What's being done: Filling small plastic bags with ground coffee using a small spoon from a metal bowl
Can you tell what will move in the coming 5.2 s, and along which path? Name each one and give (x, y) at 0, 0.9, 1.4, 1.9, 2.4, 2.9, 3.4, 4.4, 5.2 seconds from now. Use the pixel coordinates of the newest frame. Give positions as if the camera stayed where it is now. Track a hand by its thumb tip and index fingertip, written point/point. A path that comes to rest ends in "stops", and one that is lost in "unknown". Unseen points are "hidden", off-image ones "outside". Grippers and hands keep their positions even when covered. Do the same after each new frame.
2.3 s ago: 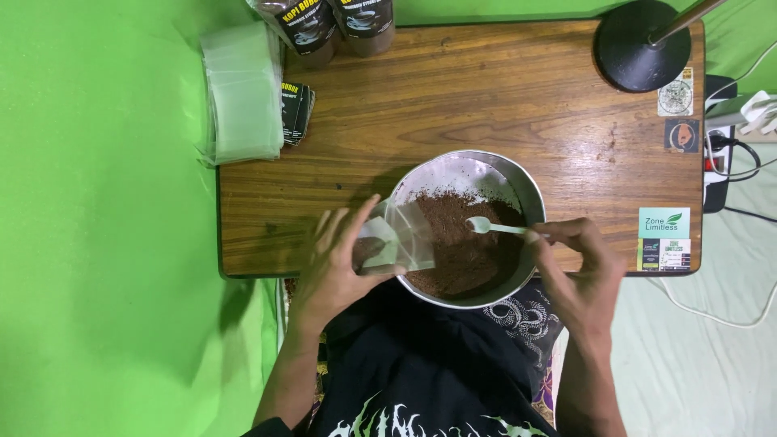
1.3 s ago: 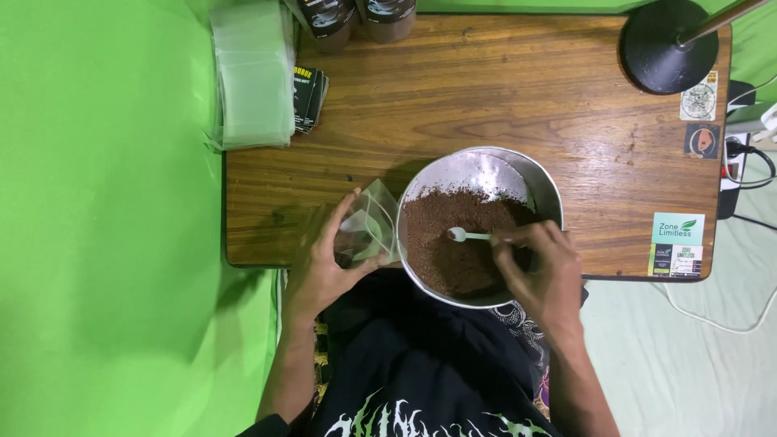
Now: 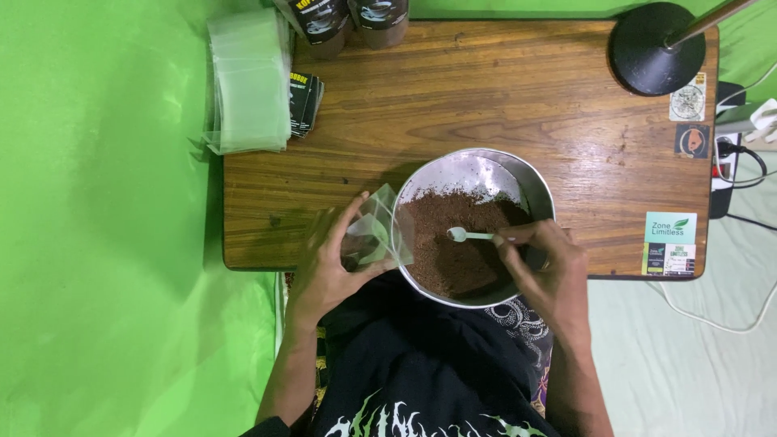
small white plastic spoon: (477, 235) (486, 227) (491, 230) (486, 240) (480, 231) (483, 249) (488, 232) (497, 245) (516, 220)
clear plastic pouch with black label: (375, 233) (376, 228) (395, 238) (428, 242) (375, 230) (439, 246) (379, 226) (436, 245) (350, 251)
left hand: (397, 261)/(367, 195) (393, 252)/(363, 187) (408, 266)/(383, 191) (435, 274)/(420, 198) (399, 260)/(369, 192) (442, 275)/(431, 198) (401, 254)/(369, 188) (438, 278)/(429, 197) (393, 257)/(354, 198)
right hand: (502, 243)/(506, 243) (508, 238)/(515, 231) (520, 237)/(525, 233) (527, 250)/(533, 249) (496, 240)/(502, 238) (505, 264)/(510, 258) (509, 241)/(519, 233) (540, 261)/(544, 257) (541, 226)/(541, 220)

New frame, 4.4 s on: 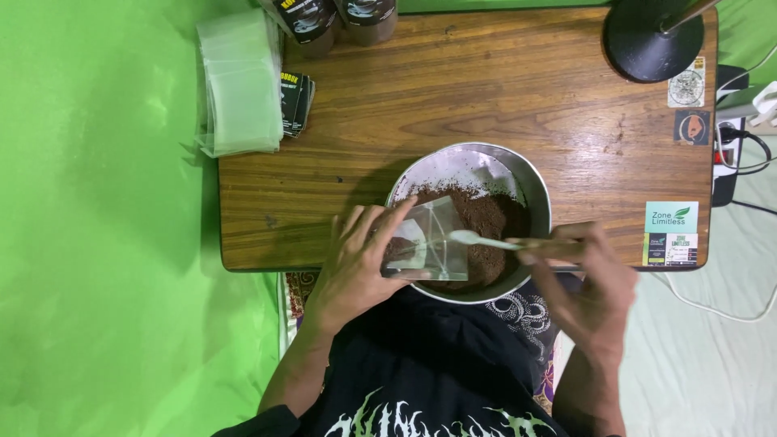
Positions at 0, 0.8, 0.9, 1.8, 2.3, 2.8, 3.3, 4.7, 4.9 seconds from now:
small white plastic spoon: (483, 240) (503, 215) (506, 211) (468, 200) (443, 212) (445, 212) (445, 192) (447, 216) (485, 197)
clear plastic pouch with black label: (422, 243) (336, 251) (347, 235) (347, 229) (336, 225) stops
left hand: (426, 275)/(413, 195) (379, 255)/(339, 198) (382, 236)/(353, 192) (380, 226)/(348, 186) (370, 218)/(344, 181) stops
right hand: (526, 255)/(529, 251) (528, 220)/(527, 214) (528, 216)/(522, 207) (483, 198)/(485, 194) (449, 209)/(448, 202) (453, 210)/(457, 205) (462, 187)/(462, 177) (456, 217)/(455, 206) (502, 192)/(509, 183)

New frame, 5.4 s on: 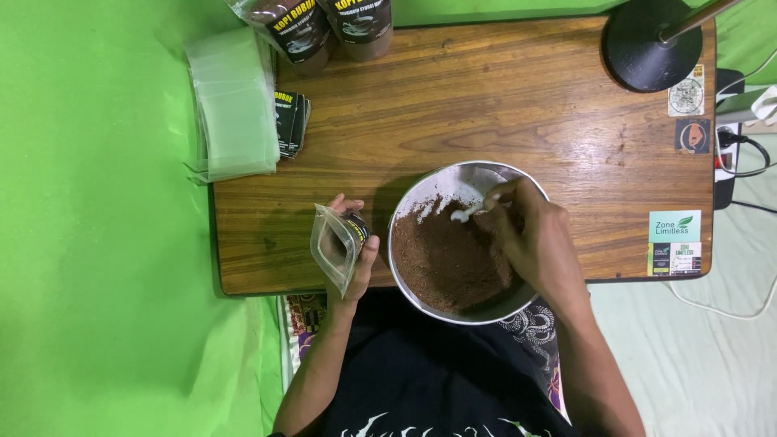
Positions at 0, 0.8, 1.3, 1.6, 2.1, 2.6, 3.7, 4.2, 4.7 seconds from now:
small white plastic spoon: (474, 210) (430, 210) (426, 223) (453, 195) (447, 194) (446, 200) (446, 198) (442, 206) (436, 214)
right hand: (496, 209)/(495, 198) (454, 208)/(447, 197) (448, 217)/(447, 212) (478, 197)/(476, 187) (452, 187)/(459, 186) (461, 198)/(464, 198) (457, 207)/(457, 201) (463, 225)/(460, 235) (465, 245)/(476, 263)

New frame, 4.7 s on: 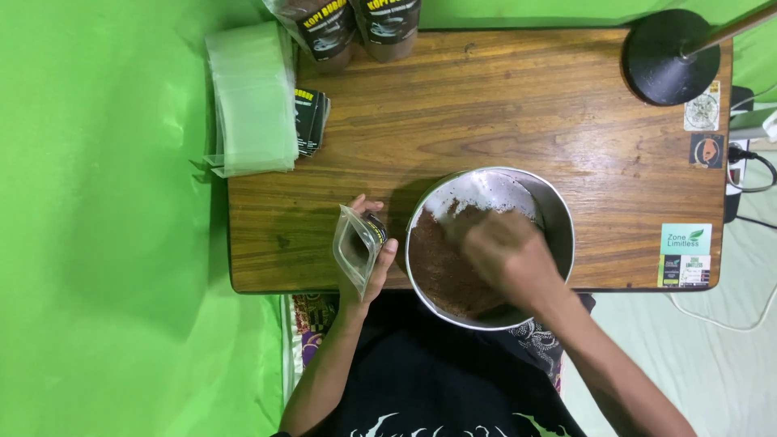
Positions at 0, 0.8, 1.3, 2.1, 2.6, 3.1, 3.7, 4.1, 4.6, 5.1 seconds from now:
small white plastic spoon: (454, 214) (430, 246) (460, 247) (467, 237) (464, 233) (473, 226) (463, 229) (470, 224) (463, 227) (454, 228)
right hand: (483, 246)/(492, 265) (457, 256)/(469, 272) (484, 268)/(498, 284) (488, 252)/(492, 261) (477, 246)/(473, 247) (486, 236)/(486, 231) (474, 239)/(469, 236) (478, 232)/(477, 225) (473, 238)/(471, 233) (469, 241)/(460, 235)

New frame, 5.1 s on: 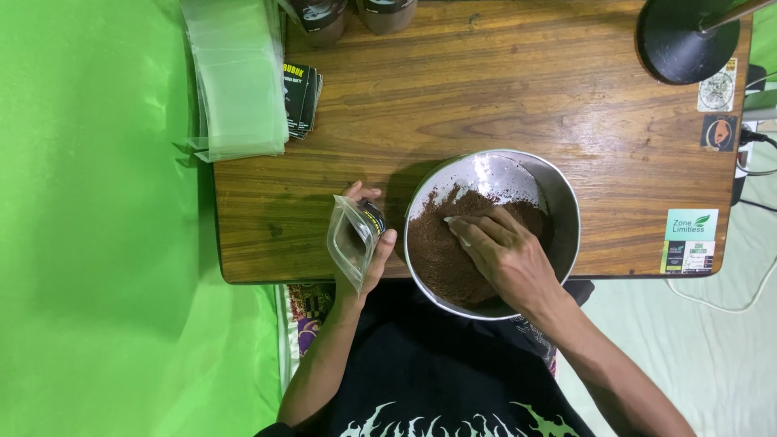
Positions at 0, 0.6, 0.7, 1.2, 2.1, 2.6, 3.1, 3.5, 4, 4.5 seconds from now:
small white plastic spoon: (452, 221) (477, 216) (472, 222) (456, 217) (469, 209) (467, 212) (462, 202) (466, 208) (480, 199) (448, 218)
right hand: (467, 234)/(457, 228) (475, 223)/(480, 226) (473, 226)/(477, 228) (459, 228)/(463, 228) (469, 215)/(470, 212) (466, 216)/(467, 210) (461, 208)/(465, 200) (463, 209)/(468, 204) (475, 200)/(478, 195) (460, 238)/(451, 233)

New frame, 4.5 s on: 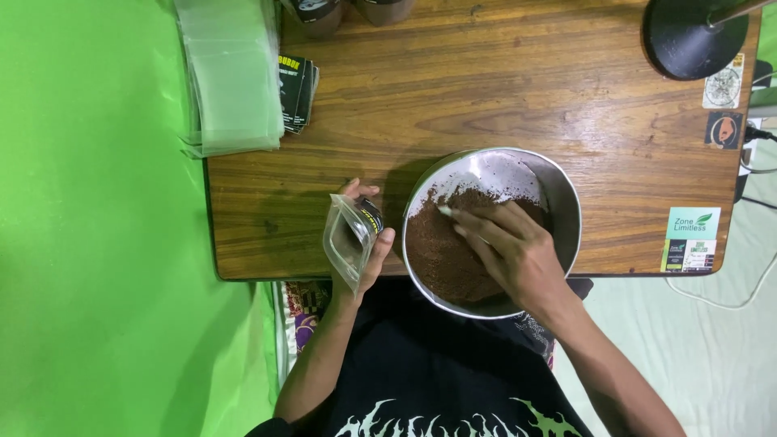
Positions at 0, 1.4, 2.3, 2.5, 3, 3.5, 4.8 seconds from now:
small white plastic spoon: (452, 214) (492, 244) (475, 256) (526, 240) (513, 232) (484, 248) (487, 231)
clear plastic pouch with black label: (352, 237) (348, 238) (444, 246) (426, 239) (384, 227) (457, 243) (461, 227)
left hand: (396, 227)/(362, 182) (393, 237)/(343, 183) (453, 267)/(437, 197) (443, 262)/(414, 193) (420, 255)/(372, 186) (470, 278)/(448, 191) (471, 257)/(455, 172)
right hand: (464, 234)/(455, 228) (498, 251)/(506, 260) (501, 272)/(503, 265) (547, 250)/(543, 243) (528, 239)/(525, 235) (516, 261)/(515, 252) (522, 231)/(517, 228)

